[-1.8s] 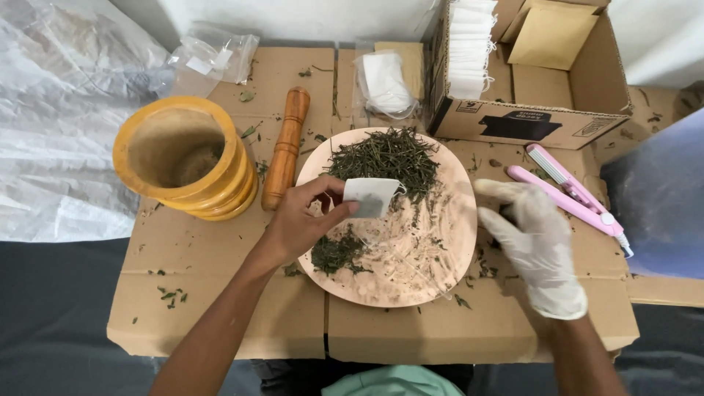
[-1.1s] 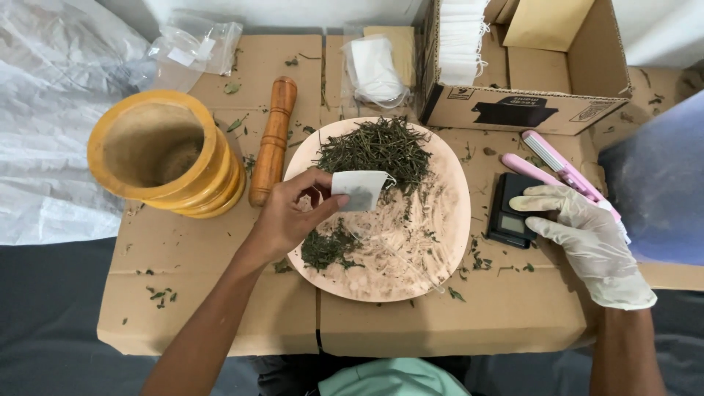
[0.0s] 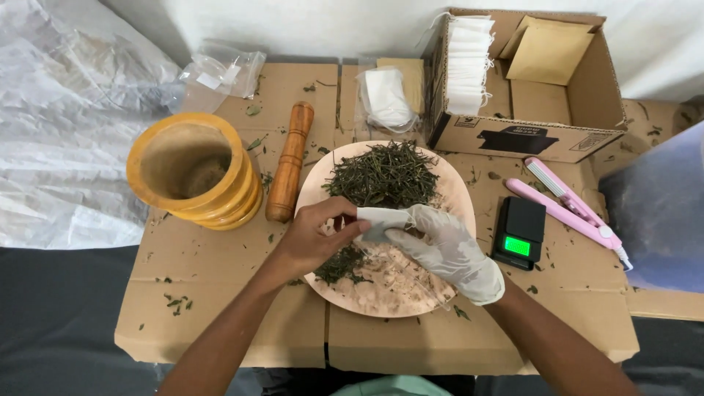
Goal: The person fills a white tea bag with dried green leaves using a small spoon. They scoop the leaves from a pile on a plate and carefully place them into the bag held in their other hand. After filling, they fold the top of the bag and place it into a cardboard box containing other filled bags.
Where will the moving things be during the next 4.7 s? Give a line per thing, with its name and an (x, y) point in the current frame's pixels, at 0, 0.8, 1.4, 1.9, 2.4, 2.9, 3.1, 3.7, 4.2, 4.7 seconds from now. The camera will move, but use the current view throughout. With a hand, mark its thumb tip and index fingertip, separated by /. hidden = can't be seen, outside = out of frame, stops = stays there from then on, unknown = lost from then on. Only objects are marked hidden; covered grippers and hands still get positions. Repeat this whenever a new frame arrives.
filled white tea bag: (381, 222) (382, 214) (389, 224) (507, 198) (524, 203) (525, 202) (525, 201) (554, 202) (514, 96) (500, 77)
left hand: (365, 223)/(364, 224) (361, 215)/(367, 217) (367, 233)/(372, 233) (352, 212)/(362, 194) (350, 212)/(359, 192) (357, 214)/(354, 201) (357, 212)/(354, 201) (366, 210)/(371, 189) (493, 103)/(468, 59) (496, 75)/(495, 73)
right hand: (383, 235)/(385, 225) (397, 221)/(399, 216) (396, 213)/(391, 203) (526, 191)/(528, 190) (555, 195)/(592, 183) (540, 203)/(568, 201) (534, 204)/(560, 200) (571, 203)/(574, 185) (525, 110)/(553, 50) (509, 72)/(504, 56)

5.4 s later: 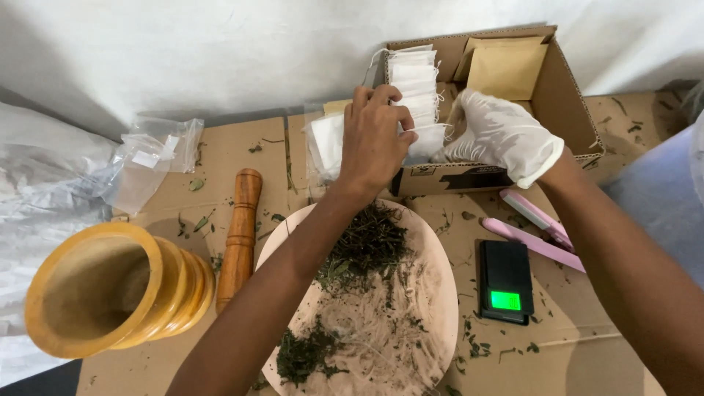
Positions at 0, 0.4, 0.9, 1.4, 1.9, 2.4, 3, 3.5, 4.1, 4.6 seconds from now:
filled white tea bag: (427, 142) (422, 147) (424, 148) (423, 152) (413, 157) stops
left hand: (412, 134)/(409, 133) (412, 137)/(408, 136) (410, 137)/(411, 138) (417, 111)/(421, 89) (435, 101)/(426, 73) (454, 80)/(433, 39) (348, 138)/(353, 107) (330, 179)/(331, 152) (316, 155)/(323, 128) (309, 160)/(318, 137)
right hand: (441, 159)/(452, 130) (455, 163)/(453, 158) (445, 168)/(450, 166) (429, 150)/(456, 159) (444, 110)/(453, 106) (457, 103)/(453, 90) (400, 124)/(398, 119) (347, 204)/(360, 196) (366, 164)/(373, 161) (339, 170)/(346, 160)

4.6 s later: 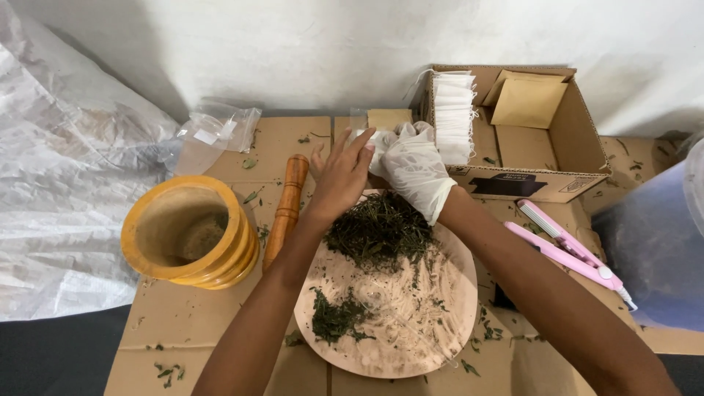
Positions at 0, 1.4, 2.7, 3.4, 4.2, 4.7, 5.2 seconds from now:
empty white tea bag: (381, 146) (374, 194) (389, 222) (378, 224) (372, 229) (382, 245) (379, 249)
left hand: (369, 146)/(375, 130) (356, 204)/(350, 195) (378, 247)/(387, 237) (384, 249)/(385, 246) (375, 239)/(372, 237) (377, 238)/(390, 225) (376, 238)/(385, 228)
right hand: (381, 166)/(387, 158) (409, 196)/(408, 199) (387, 245)/(390, 235) (388, 237)/(390, 231) (377, 240)/(387, 228) (376, 249)/(382, 237) (374, 263)/(380, 236)

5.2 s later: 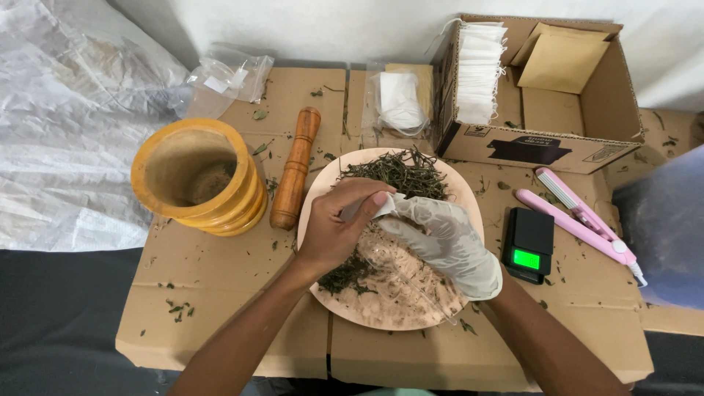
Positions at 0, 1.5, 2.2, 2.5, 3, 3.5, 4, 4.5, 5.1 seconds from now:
empty white tea bag: (386, 206) (395, 222) (393, 221) (395, 220) (385, 210) (367, 192) (341, 196) (330, 194) (328, 196)
clear plastic spoon: (407, 282) (407, 282) (407, 282) (407, 282) (407, 282) (407, 282) (409, 238) (391, 231) (380, 237)
left hand: (383, 194)/(394, 184) (396, 210)/(409, 205) (409, 244)/(406, 203) (411, 239)/(408, 203) (398, 223)/(395, 195) (378, 206)/(375, 174) (349, 211)/(346, 177) (336, 206)/(336, 177) (344, 212)/(338, 174)
right hand: (379, 219)/(388, 193) (386, 236)/(380, 225) (387, 239)/(376, 226) (391, 235)/(377, 223) (391, 230)/(385, 211) (404, 301)/(410, 265) (409, 237)/(392, 234) (399, 237)/(396, 219) (395, 231)/(385, 227)

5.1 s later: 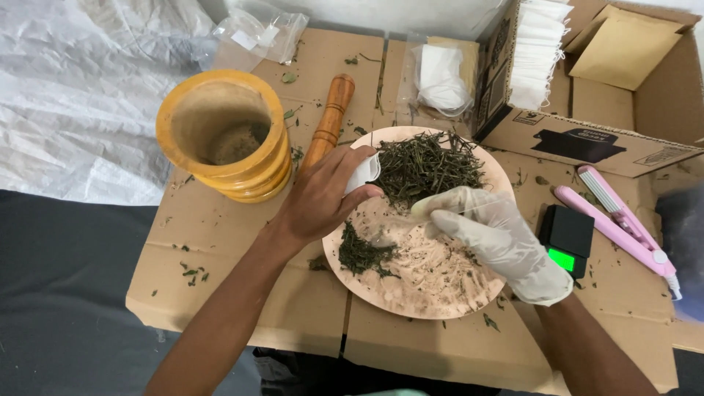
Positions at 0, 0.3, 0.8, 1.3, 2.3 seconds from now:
clear plastic spoon: (418, 221) (399, 240) (405, 229) (400, 225) (406, 214)
right hand: (432, 216)/(420, 211) (402, 237)/(393, 231) (412, 226)/(400, 227) (406, 221)/(395, 216) (408, 203)/(400, 197)

